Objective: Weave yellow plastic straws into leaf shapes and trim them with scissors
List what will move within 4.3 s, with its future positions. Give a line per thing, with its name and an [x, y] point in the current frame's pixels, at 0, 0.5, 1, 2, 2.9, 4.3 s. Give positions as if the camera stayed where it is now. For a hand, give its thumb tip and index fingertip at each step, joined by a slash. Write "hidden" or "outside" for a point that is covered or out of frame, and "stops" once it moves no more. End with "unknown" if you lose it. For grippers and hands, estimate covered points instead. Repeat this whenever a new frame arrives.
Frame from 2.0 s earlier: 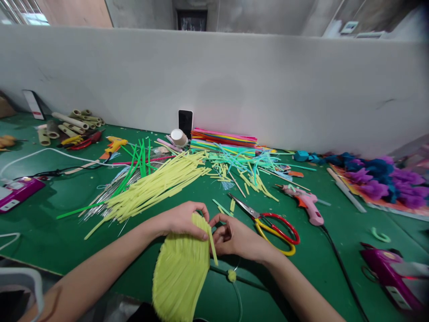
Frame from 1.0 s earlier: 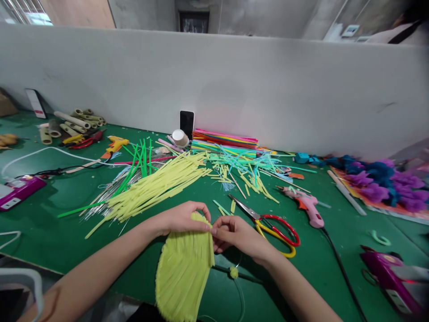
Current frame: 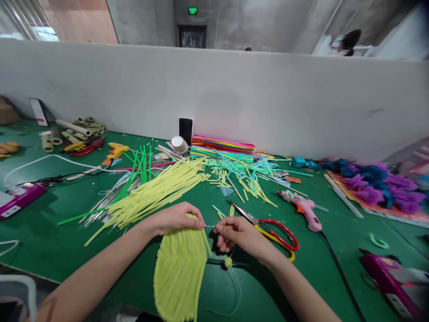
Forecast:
yellow woven leaf with dark green stem: [181, 266] [198, 235] [202, 237] [202, 216] [205, 226] [207, 216]
left hand: [207, 226]/[204, 228] [201, 197]/[197, 200] [204, 198]/[200, 202] [192, 185]/[195, 190] [201, 199]/[194, 201] [195, 196]/[197, 199]
right hand: [216, 224]/[215, 232] [219, 221]/[215, 217] [220, 217]/[216, 214] [236, 202]/[237, 195] [224, 213]/[231, 194] [232, 211]/[229, 211]

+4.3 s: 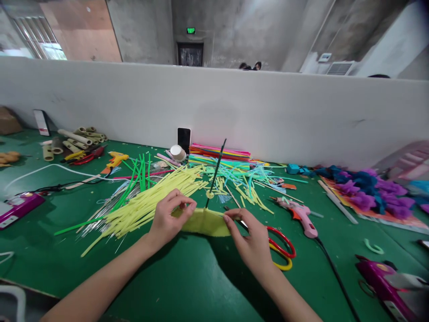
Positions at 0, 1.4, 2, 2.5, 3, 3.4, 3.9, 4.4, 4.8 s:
yellow woven leaf with dark green stem: [204, 223] [203, 219] [203, 218] [201, 218] [198, 218] [189, 215] [189, 216] [187, 215] [186, 212]
left hand: [192, 204]/[194, 206] [200, 206]/[198, 208] [199, 204]/[196, 206] [198, 202]/[195, 204] [202, 215]/[209, 211] [202, 215]/[206, 215] [203, 214]/[206, 216] [206, 220]/[210, 218] [200, 218]/[211, 211]
right hand: [228, 217]/[225, 218] [227, 214]/[226, 216] [227, 215]/[230, 224] [224, 216]/[223, 215] [220, 221]/[217, 218] [224, 219]/[209, 214] [219, 222]/[210, 214] [215, 226]/[212, 221] [212, 226]/[209, 223]

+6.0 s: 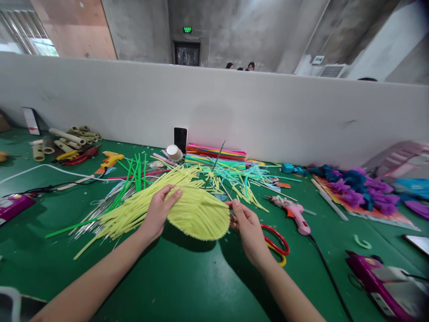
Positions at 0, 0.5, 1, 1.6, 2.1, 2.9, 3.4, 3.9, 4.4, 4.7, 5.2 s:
yellow woven leaf with dark green stem: [198, 213] [194, 211] [194, 215] [190, 209] [187, 198] [185, 197] [181, 194] [186, 196] stops
left hand: [183, 192]/[181, 191] [182, 192]/[183, 190] [185, 194]/[187, 194] [174, 186]/[183, 185] [193, 204]/[198, 194] [189, 197]/[200, 193] [184, 194]/[193, 188] [189, 200]/[196, 193] [191, 201]/[201, 196] [189, 199]/[202, 195] [189, 198]/[199, 193]
right hand: [233, 201]/[224, 206] [219, 210]/[214, 212] [218, 211]/[215, 215] [222, 210]/[217, 215] [220, 219]/[220, 217] [221, 219]/[216, 216] [208, 230]/[207, 225] [215, 216]/[212, 214] [210, 219]/[208, 219] [208, 222]/[204, 222] [207, 226]/[203, 221]

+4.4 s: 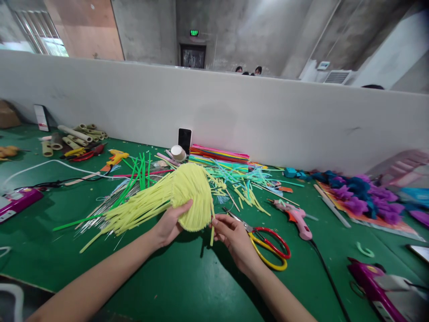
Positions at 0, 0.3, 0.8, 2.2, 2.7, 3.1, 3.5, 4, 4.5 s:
yellow woven leaf with dark green stem: [191, 197] [192, 198] [191, 196] [185, 253] stops
left hand: [195, 200]/[204, 196] [193, 199]/[205, 195] [194, 198]/[202, 193] [197, 262]/[203, 233] [204, 260]/[203, 233] [208, 259]/[209, 232] [212, 260]/[214, 233] [212, 258]/[213, 233] [212, 260]/[210, 235]
right hand: [213, 220]/[211, 219] [210, 222]/[207, 222] [210, 226]/[206, 221] [210, 231]/[208, 234] [214, 231]/[213, 235] [217, 233]/[215, 237] [217, 231]/[216, 236] [217, 230]/[220, 240] [209, 226]/[214, 235]

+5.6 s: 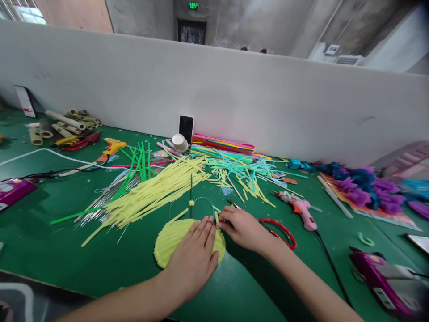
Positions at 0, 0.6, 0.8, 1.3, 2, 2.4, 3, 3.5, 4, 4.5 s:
yellow woven leaf with dark green stem: [190, 245] [190, 246] [190, 246] [190, 246] [189, 247] [193, 249] [193, 252] [197, 253] [200, 252] [201, 250]
left hand: [220, 252]/[217, 227] [218, 251]/[217, 225] [218, 252]/[213, 225] [219, 253]/[215, 226] [197, 200]/[198, 199] [198, 199]/[198, 179] [202, 219]/[202, 218] [201, 217]/[201, 199] [207, 223]/[206, 196] [206, 221]/[206, 195]
right hand: [220, 222]/[220, 226] [215, 223]/[218, 225] [216, 223]/[217, 225] [218, 222]/[218, 225] [214, 227]/[217, 224] [216, 212]/[216, 212] [209, 215]/[217, 207] [207, 223]/[212, 213] [209, 221]/[215, 208] [213, 219]/[217, 207]

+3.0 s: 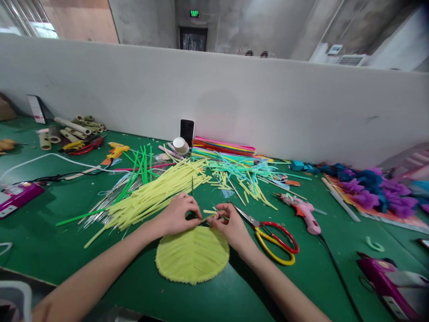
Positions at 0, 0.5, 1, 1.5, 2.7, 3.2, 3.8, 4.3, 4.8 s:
yellow woven leaf with dark green stem: [192, 254] [196, 256] [199, 254] [200, 253] [196, 245] [197, 231] [199, 221] stops
pink hot glue gun: [302, 208] [302, 208] [302, 208] [302, 208] [302, 208] [304, 209] [301, 189] [256, 195] [254, 197]
left hand: [202, 221]/[201, 221] [200, 219]/[200, 201] [206, 226]/[205, 198] [205, 223]/[205, 197] [198, 212]/[198, 194] [197, 202]/[195, 185] [195, 195]/[192, 179] stops
right hand: [208, 218]/[217, 209] [206, 225]/[211, 215] [209, 223]/[214, 211] [212, 222]/[216, 209] [261, 197]/[261, 193] [292, 208]/[317, 216] [290, 198]/[303, 200] [255, 207]/[261, 200] [253, 208]/[259, 203]

